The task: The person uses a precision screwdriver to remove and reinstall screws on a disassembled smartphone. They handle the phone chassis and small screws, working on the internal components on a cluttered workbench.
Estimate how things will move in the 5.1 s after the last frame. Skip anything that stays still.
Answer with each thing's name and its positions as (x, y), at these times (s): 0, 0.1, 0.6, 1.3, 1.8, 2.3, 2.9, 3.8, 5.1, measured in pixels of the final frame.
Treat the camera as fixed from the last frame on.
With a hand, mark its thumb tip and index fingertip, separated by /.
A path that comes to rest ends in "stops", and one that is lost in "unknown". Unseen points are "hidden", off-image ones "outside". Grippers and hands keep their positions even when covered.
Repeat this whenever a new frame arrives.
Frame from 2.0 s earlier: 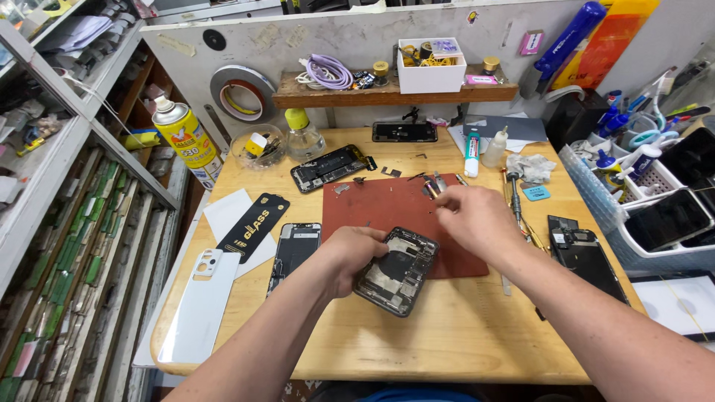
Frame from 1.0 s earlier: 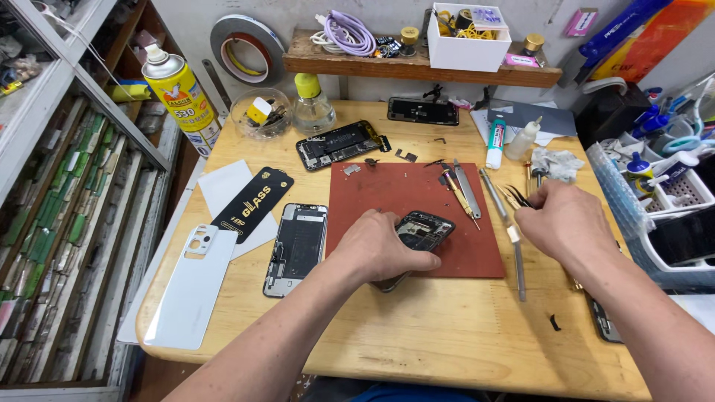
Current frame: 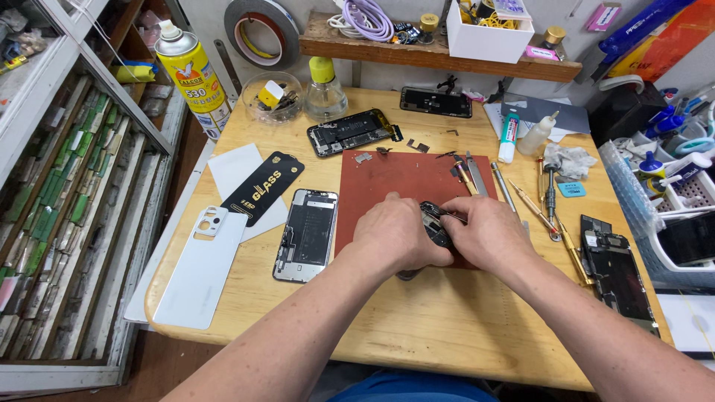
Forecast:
open smartphone chassis: (426, 234) (427, 236) (425, 231) (424, 234) (423, 235) (418, 239) (418, 241) (417, 240) (406, 252)
left hand: (445, 261)/(407, 233) (445, 262)/(406, 232) (444, 260)/(404, 239) (437, 268)/(403, 236) (435, 269)/(403, 228) (425, 274)/(406, 218) (429, 276)/(401, 225) (424, 276)/(404, 220) (411, 212)/(407, 205)

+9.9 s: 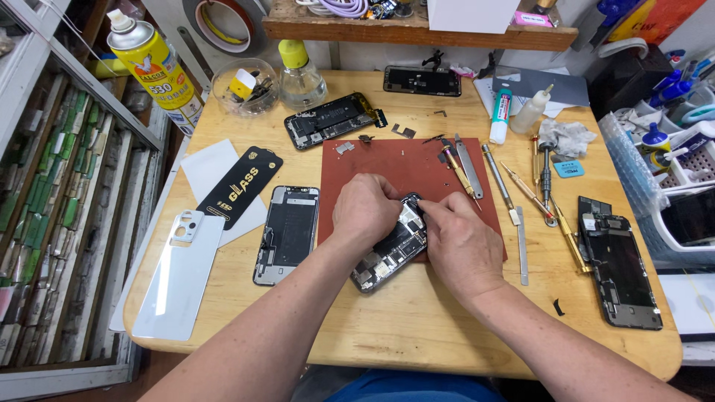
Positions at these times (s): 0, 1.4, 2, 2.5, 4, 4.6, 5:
open smartphone chassis: (390, 246) (394, 241) (403, 230) (406, 228) (400, 237) stops
gold precision screwdriver with purple cap: (460, 175) (460, 175) (460, 175) (448, 163) (463, 134) (465, 135) (480, 144)
black curved tweezers: hidden (502, 193) (529, 201) hidden (544, 224) stops
left hand: (396, 208)/(394, 200) (374, 229)/(363, 217) (400, 274)/(373, 219) (406, 275)/(378, 209) (386, 178)/(389, 171) stops
right hand: (425, 219)/(419, 207) (495, 196)/(498, 189) (508, 202)/(518, 191) (450, 178)/(459, 172) (451, 135)/(490, 102) (452, 136)/(493, 104) (465, 147)/(510, 118)

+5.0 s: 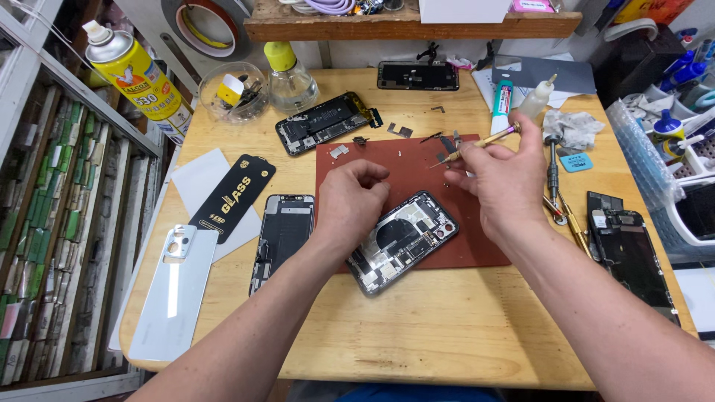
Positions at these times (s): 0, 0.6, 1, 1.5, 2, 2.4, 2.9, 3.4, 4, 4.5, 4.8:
open smartphone chassis: (402, 242) (414, 236) (412, 238) (413, 241) (413, 243) (413, 246) (414, 249) (418, 252) (420, 256) (421, 262) (413, 283)
gold precision screwdriver with purple cap: (480, 143) (473, 191) (465, 196) (461, 192) (462, 191) (463, 192) (463, 191) (463, 191) (463, 192) stops
left hand: (384, 184)/(384, 175) (412, 227)/(403, 221) (417, 227)/(402, 221) (413, 226)/(403, 224) (411, 224)/(400, 224) (410, 223)/(401, 226) (409, 222)/(399, 225) (406, 222)/(400, 224) (409, 223)/(401, 227) (413, 224)/(406, 227) (409, 217)/(407, 219)
right hand: (465, 147)/(511, 113) (461, 192)/(503, 169) (452, 193)/(488, 168) (446, 194)/(489, 164) (447, 192)/(491, 158) (451, 191)/(493, 159) (447, 191)/(490, 156) (447, 190)/(491, 159) (445, 191)/(486, 162) (458, 195)/(487, 169) (459, 191)/(485, 175)

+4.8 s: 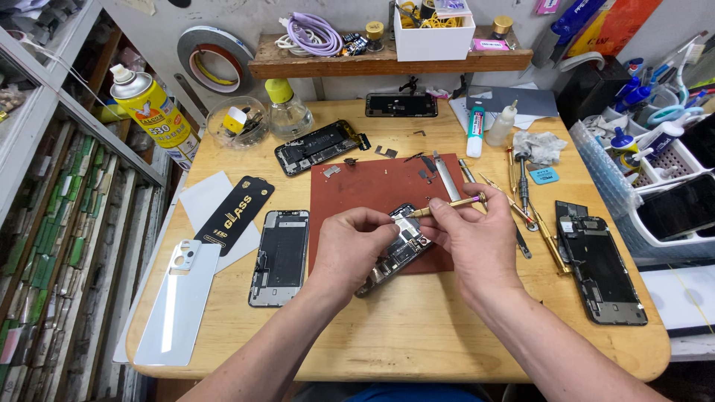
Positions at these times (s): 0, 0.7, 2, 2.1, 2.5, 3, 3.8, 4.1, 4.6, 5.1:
gold precision screwdriver with purple cap: (440, 207) (385, 210) (385, 204) (385, 204) (385, 204) (386, 204) (386, 199) (385, 200) (387, 204) (389, 205)
left hand: (396, 226)/(394, 229) (358, 187)/(363, 195) (358, 183)/(365, 188) (358, 184)/(366, 187) (358, 183)/(365, 187) (358, 184)/(364, 189) (352, 177)/(362, 181) (354, 178)/(364, 179) (356, 183)/(367, 181) (356, 188)/(368, 186)
right hand: (438, 201)/(461, 188) (395, 221)/(394, 207) (394, 203)/(386, 196) (391, 206)/(386, 199) (388, 205)/(382, 197) (392, 208)/(384, 196) (392, 202)/(383, 192) (391, 204)/(383, 192) (391, 206)/(382, 197) (394, 209)/(385, 198)

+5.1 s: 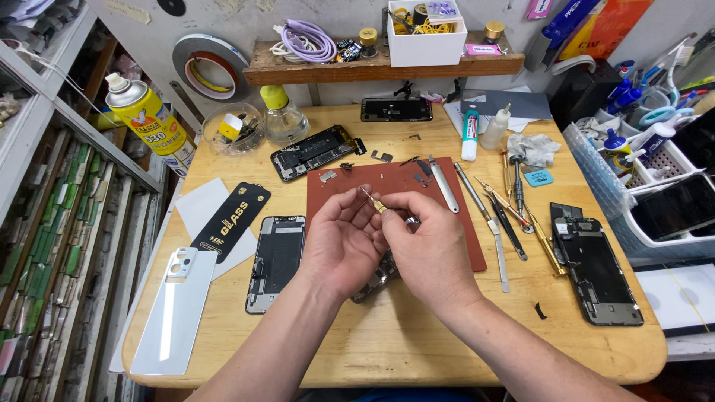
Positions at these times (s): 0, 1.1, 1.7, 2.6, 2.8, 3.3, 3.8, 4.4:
open smartphone chassis: (383, 266) (379, 238) (377, 233) (380, 228) (379, 233) stops
gold precision screwdriver with purple cap: (383, 210) (400, 210) (396, 225) (402, 212) (395, 222) (394, 230) stops
left hand: (351, 193)/(363, 191) (400, 259)/(369, 253) (394, 259)/(366, 256) (394, 248)/(368, 254) (396, 258)/(367, 256) (402, 265)/(364, 245) stops
right hand: (388, 213)/(380, 203) (407, 210)/(408, 209) (404, 227)/(402, 223) (410, 210)/(412, 208) (404, 216)/(405, 213) (401, 233)/(402, 230) stops

